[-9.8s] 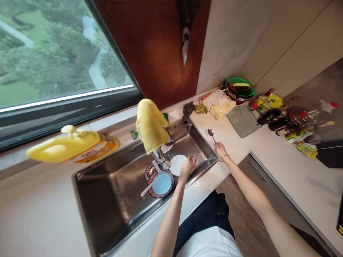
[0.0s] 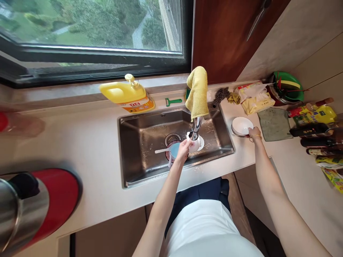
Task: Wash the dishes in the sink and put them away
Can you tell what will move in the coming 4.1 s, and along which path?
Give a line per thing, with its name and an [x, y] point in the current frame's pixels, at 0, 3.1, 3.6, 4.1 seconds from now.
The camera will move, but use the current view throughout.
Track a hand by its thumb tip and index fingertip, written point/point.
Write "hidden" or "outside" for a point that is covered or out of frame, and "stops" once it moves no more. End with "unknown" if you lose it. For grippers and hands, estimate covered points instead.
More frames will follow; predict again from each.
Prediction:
white bowl: [193, 142] [195, 136] [241, 122] [244, 123]
left hand: [194, 141]/[191, 144] [199, 146]/[202, 144] [207, 147]/[208, 143] [237, 120]/[236, 121]
right hand: [249, 129]/[250, 128] [199, 137]/[201, 129] [242, 127]/[245, 121] unknown

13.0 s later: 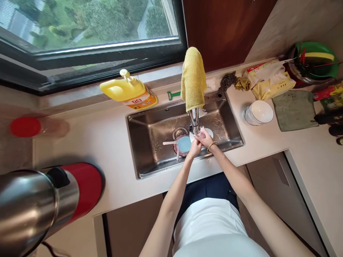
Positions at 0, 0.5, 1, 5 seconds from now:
white bowl: [196, 136] [219, 122] [269, 107] [265, 110]
white bowl: [208, 134] [208, 134] [208, 134] [193, 133]
left hand: [204, 138]/[203, 140] [218, 134]/[218, 131] [255, 107]/[250, 100] [201, 137]/[201, 140]

